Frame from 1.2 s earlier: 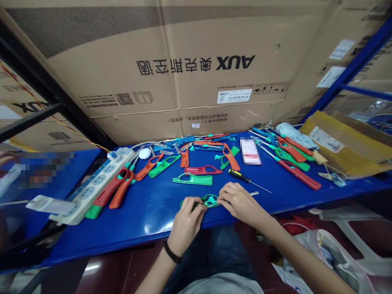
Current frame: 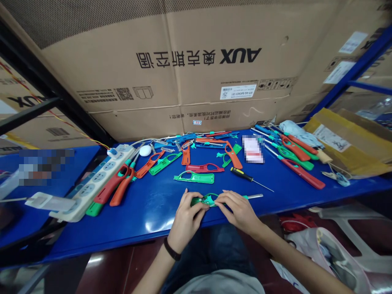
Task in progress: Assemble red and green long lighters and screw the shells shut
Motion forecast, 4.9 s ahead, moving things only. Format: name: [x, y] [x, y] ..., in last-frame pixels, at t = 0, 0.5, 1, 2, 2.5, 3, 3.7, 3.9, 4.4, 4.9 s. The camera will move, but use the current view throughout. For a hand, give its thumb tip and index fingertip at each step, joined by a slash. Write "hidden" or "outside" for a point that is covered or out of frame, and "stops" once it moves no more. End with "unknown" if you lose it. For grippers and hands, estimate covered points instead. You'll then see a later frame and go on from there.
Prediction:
green lighter shell half: [196, 178] [196, 178] [196, 178] [196, 178] [196, 178] [183, 181] [203, 188] [211, 192] [202, 195] [198, 197]
left hand: [205, 206]/[210, 209] [205, 206]/[210, 208] [203, 205]/[208, 207] [199, 205]/[204, 203] [192, 202]/[194, 188] [172, 194]/[167, 187] [202, 193]/[202, 173] [213, 199]/[210, 180] [214, 200]/[212, 182] [184, 202]/[186, 192]
right hand: [218, 202]/[215, 204] [216, 202]/[215, 206] [212, 202]/[209, 199] [234, 192]/[226, 179] [230, 186]/[226, 181] [185, 184]/[183, 179] [245, 181]/[239, 179] [247, 187]/[240, 185] [240, 189]/[234, 187] [218, 197]/[213, 192]

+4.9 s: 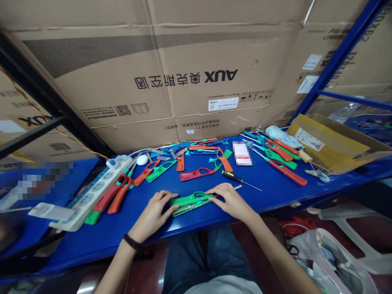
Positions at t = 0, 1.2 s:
left hand: [178, 205]/[180, 196] [184, 212]/[185, 201]

